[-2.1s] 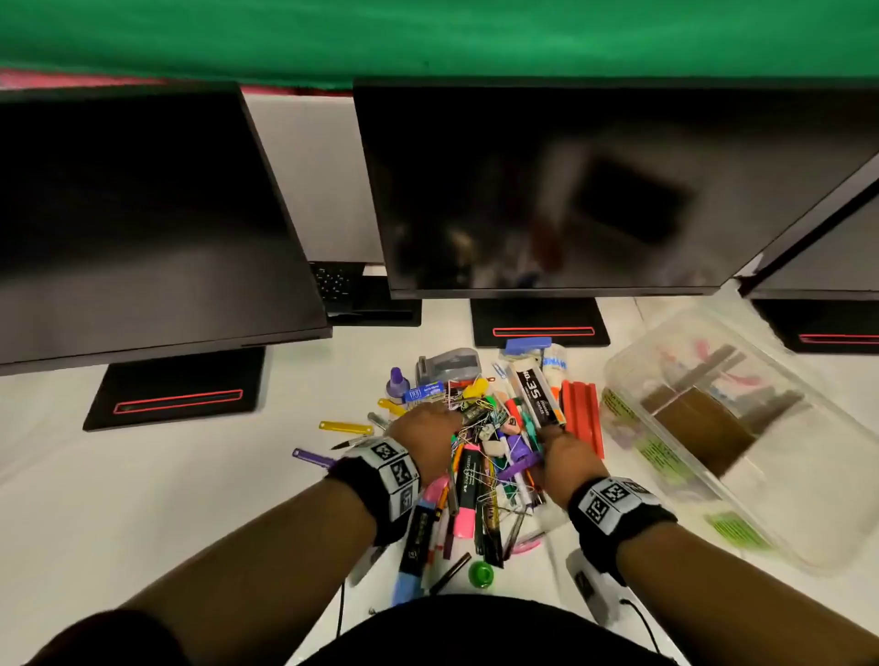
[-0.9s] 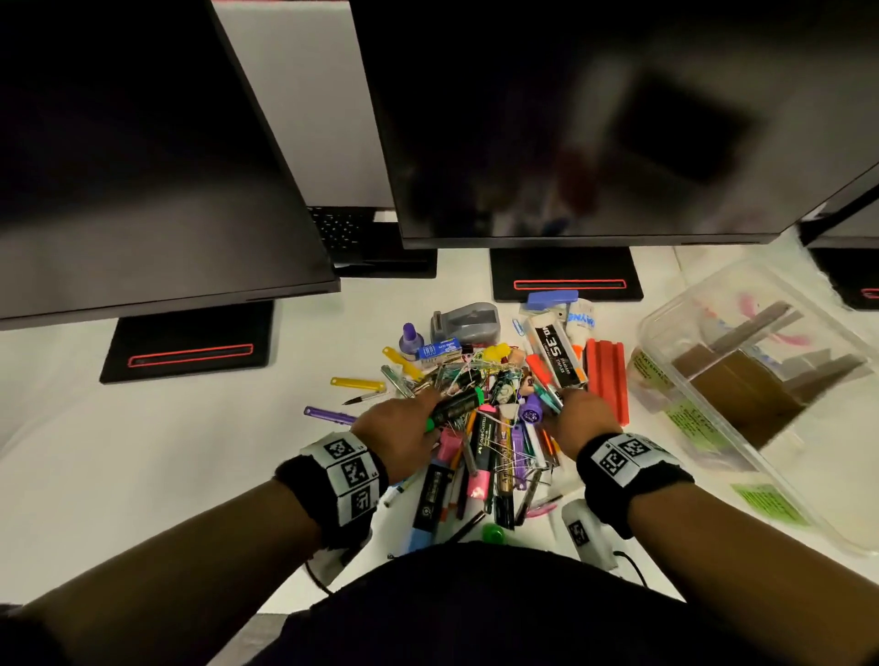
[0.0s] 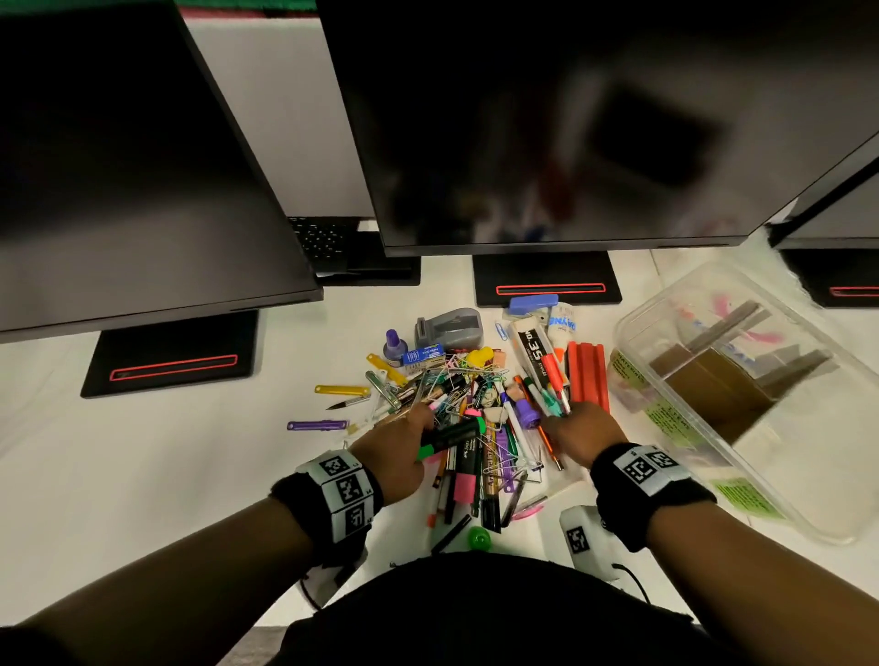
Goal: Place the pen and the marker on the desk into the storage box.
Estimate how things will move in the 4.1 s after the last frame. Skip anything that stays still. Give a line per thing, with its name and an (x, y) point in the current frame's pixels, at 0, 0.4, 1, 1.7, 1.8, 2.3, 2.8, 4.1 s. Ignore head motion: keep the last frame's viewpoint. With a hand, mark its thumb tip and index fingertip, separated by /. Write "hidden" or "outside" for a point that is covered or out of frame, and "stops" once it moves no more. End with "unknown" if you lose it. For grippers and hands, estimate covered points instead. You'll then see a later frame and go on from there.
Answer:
green-capped black highlighter: (452, 435) (424, 393) (444, 400) (437, 398) (433, 389) (443, 378) (449, 320) (572, 265)
bunch of white markers with orange and green caps: (549, 391) (544, 378) (536, 391) (509, 395) (517, 382) (572, 369) (533, 370) (712, 307)
left hand: (419, 457)/(431, 427) (400, 412)/(393, 395) (422, 409)/(411, 390) (404, 417)/(404, 392) (395, 412)/(395, 391) (435, 434)/(429, 422) (474, 374)/(471, 362) (581, 318)/(577, 281)
right hand: (542, 421)/(551, 445) (553, 423)/(558, 436) (547, 423)/(549, 403) (515, 429)/(530, 409) (523, 420)/(536, 392) (565, 407)/(558, 404) (509, 412)/(509, 396) (673, 307)/(682, 307)

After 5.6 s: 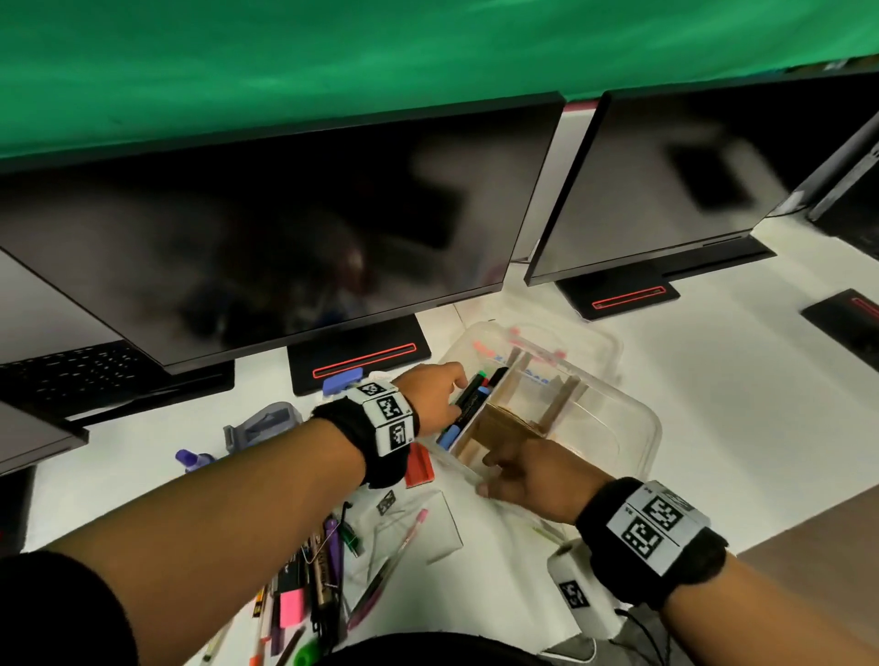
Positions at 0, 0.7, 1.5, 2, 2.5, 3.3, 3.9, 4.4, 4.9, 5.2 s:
green-capped black highlighter: (471, 390) (446, 400) stops
pink-capped black highlighter: (291, 584) (291, 584) (290, 592) (302, 558) (299, 471) (340, 473) (271, 465) (238, 480) (193, 494) (204, 499)
pink clear pen: (389, 566) (389, 566) (356, 533) (373, 468) (323, 553) hidden hidden hidden hidden hidden
bunch of pens with a gold-and-black marker: (323, 590) (323, 590) (323, 590) (323, 590) (330, 591) (372, 488) (320, 500) (328, 466) (282, 516) (282, 522)
left hand: (459, 410)/(465, 383) (320, 444)/(352, 437) (279, 584)/(297, 579) (294, 544)/(315, 523) (285, 472)/(298, 467) (317, 470)/(338, 464) (267, 467)/(266, 461) (234, 485)/(237, 481) (214, 521)/(196, 530) (215, 519)/(210, 525)
right hand: (481, 487)/(486, 468) (407, 493)/(395, 487) (366, 538)/(362, 520) (378, 485)/(366, 464) (308, 578)/(321, 547) (371, 504)/(376, 492) (324, 512)/(331, 487) (331, 498)/(336, 488) (270, 551)/(305, 521) (292, 535)/(308, 505)

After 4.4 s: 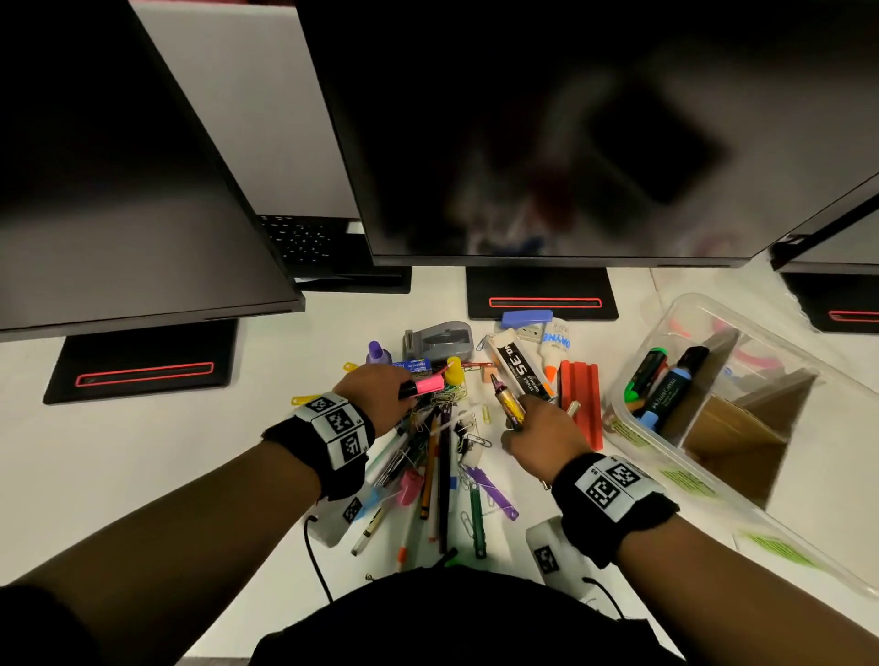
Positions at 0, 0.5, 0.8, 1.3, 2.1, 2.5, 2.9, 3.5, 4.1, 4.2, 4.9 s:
pink-capped black highlighter: (419, 387) (387, 391) (393, 398) (446, 424) (483, 415) (446, 388) (368, 392) (375, 448) (395, 419) (425, 412) (636, 315)
bunch of pens with a gold-and-black marker: (508, 404) (447, 434) (443, 438) (466, 442) (543, 418) (537, 418) (451, 459) (417, 523) (496, 431) (561, 395) (687, 368)
bunch of pencils and thin pens: (430, 474) (430, 474) (430, 474) (427, 482) (424, 468) (423, 461) (379, 446) (404, 426) (429, 405) (433, 437) (600, 387)
left hand: (416, 391)/(413, 386) (400, 420)/(388, 423) (400, 417)/(399, 423) (438, 447)/(426, 441) (473, 447)/(458, 427) (443, 406)/(429, 405) (374, 408)/(359, 422) (362, 463)/(361, 456) (387, 439)/(383, 436) (419, 430)/(415, 428) (647, 359)/(627, 356)
right hand: (507, 435)/(513, 428) (436, 462)/(465, 445) (454, 455)/(468, 431) (480, 443)/(490, 431) (543, 451)/(561, 453) (544, 448)/(561, 463) (471, 476)/(460, 470) (442, 504)/(418, 502) (498, 454)/(500, 441) (533, 422)/(537, 424) (667, 355)/(678, 348)

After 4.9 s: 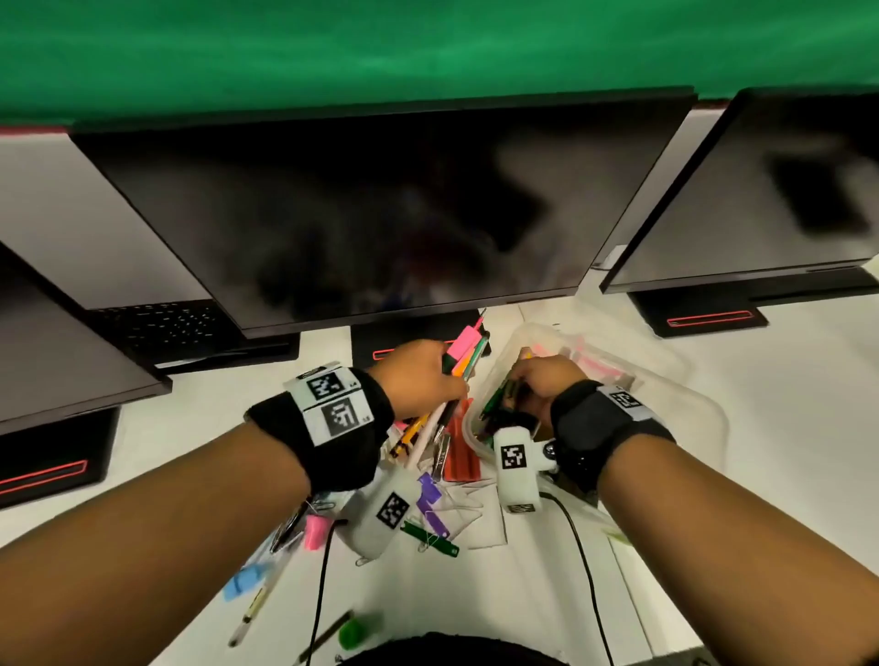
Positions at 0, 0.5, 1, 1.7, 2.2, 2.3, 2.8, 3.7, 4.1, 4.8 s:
pink-capped black highlighter: (457, 350) (523, 362) (529, 373) stops
short brown pencil: (324, 637) (324, 637) (324, 637) (324, 637) (325, 610) (326, 605) (284, 553) hidden hidden hidden
bunch of thin white pens: hidden hidden hidden hidden hidden hidden hidden (239, 502) (251, 507) (285, 460)
left hand: (465, 387)/(456, 387) (528, 390)/(509, 387) (525, 395)/(540, 372) (326, 595)/(331, 576) (321, 604)/(316, 604) (311, 602)/(309, 601) (268, 563)/(289, 541) (214, 528)/(225, 497) (220, 514)/(233, 505) (248, 468)/(261, 445)
right hand: (506, 380)/(511, 372) (568, 482)/(555, 463) (559, 490)/(531, 474) (390, 545)/(380, 545) (335, 634)/(335, 604) (328, 619)/(329, 590) (303, 547)/(301, 555) (271, 533)/(268, 530) (266, 533)/(271, 537) (355, 455)/(364, 459)

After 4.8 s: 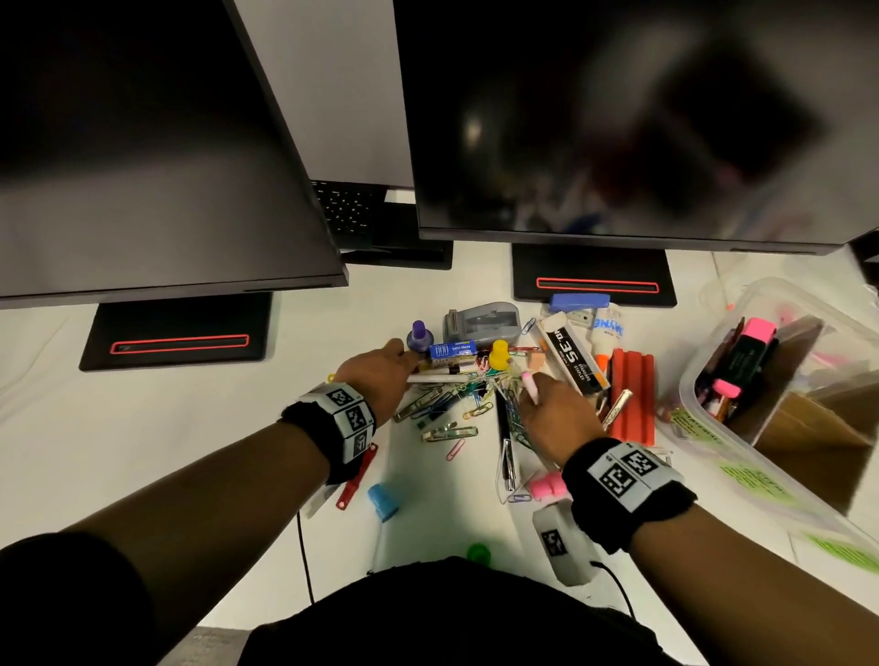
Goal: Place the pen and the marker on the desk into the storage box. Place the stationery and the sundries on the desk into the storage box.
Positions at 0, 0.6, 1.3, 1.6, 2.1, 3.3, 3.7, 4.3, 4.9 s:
bunch of thin white pens: (439, 378) (444, 391) (447, 390) (439, 372) (414, 340) (734, 377) hidden hidden hidden
bunch of pink-white and dark pens: (526, 391) (525, 386) (486, 367) (489, 367) (573, 351) (796, 384) (729, 369) stops
small pink stamp: (547, 486) (547, 486) (547, 486) (547, 486) (547, 486) (547, 486) (547, 486) (547, 486) (592, 495)
left hand: (405, 379)/(414, 357) (416, 391)/(436, 359) (416, 394)/(427, 369) (407, 367)/(420, 346) (419, 347)/(428, 356) (764, 345)/(750, 342) (684, 367)/(702, 350) (485, 411)/(502, 401) (494, 583)/(516, 543)
right hand: (524, 392)/(527, 397) (512, 396)/(523, 402) (503, 384)/(487, 377) (515, 387)/(492, 365) (546, 359)/(553, 376) (770, 357)/(763, 366) (765, 351)/(759, 345) (599, 468)/(585, 451) (575, 473)/(566, 468)

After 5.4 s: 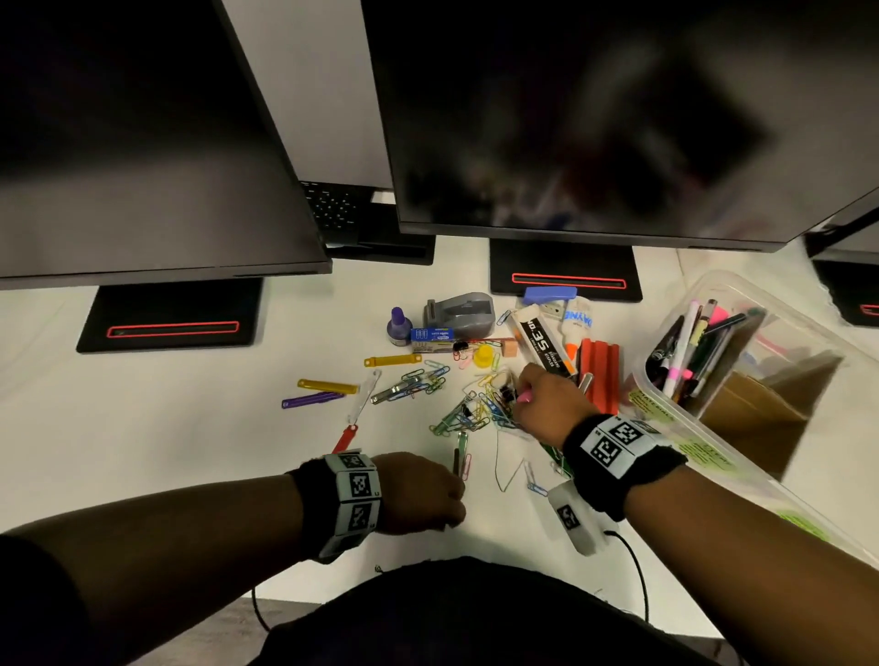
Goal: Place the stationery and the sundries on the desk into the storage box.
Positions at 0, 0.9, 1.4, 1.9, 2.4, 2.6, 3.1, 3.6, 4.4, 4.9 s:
small light-blue stamp: hidden (379, 473) (627, 366) (732, 432) hidden hidden hidden hidden hidden hidden
small pink stamp: (525, 397) (669, 395) (781, 394) (714, 428) hidden hidden hidden hidden hidden hidden
small yellow stamp: (485, 356) (503, 361) (725, 402) (718, 419) (712, 434) stops
small purple stamp: (555, 420) (555, 420) (555, 420) (553, 419) (552, 418) (548, 418) hidden hidden (570, 421) (593, 414)
small tan eraser block: (534, 384) (534, 384) (534, 384) (534, 384) (534, 384) (534, 384) hidden hidden hidden (578, 398)
left hand: (436, 518)/(454, 513) (377, 479)/(377, 466) (630, 383)/(617, 363) (720, 392)/(733, 378) (487, 401)/(491, 403) (473, 399)/(487, 405) (502, 380)/(513, 376) (498, 379)/(511, 365) (494, 372)/(511, 356) (522, 357)/(527, 335)
right hand: (521, 404)/(521, 398) (505, 353)/(509, 348) (751, 383)/(744, 385) (780, 431)/(780, 405) (553, 415)/(544, 404) (560, 418)/(547, 398) (539, 396)/(543, 383) (545, 393)/(542, 389) (571, 410)/(570, 409) (581, 405)/(590, 362)

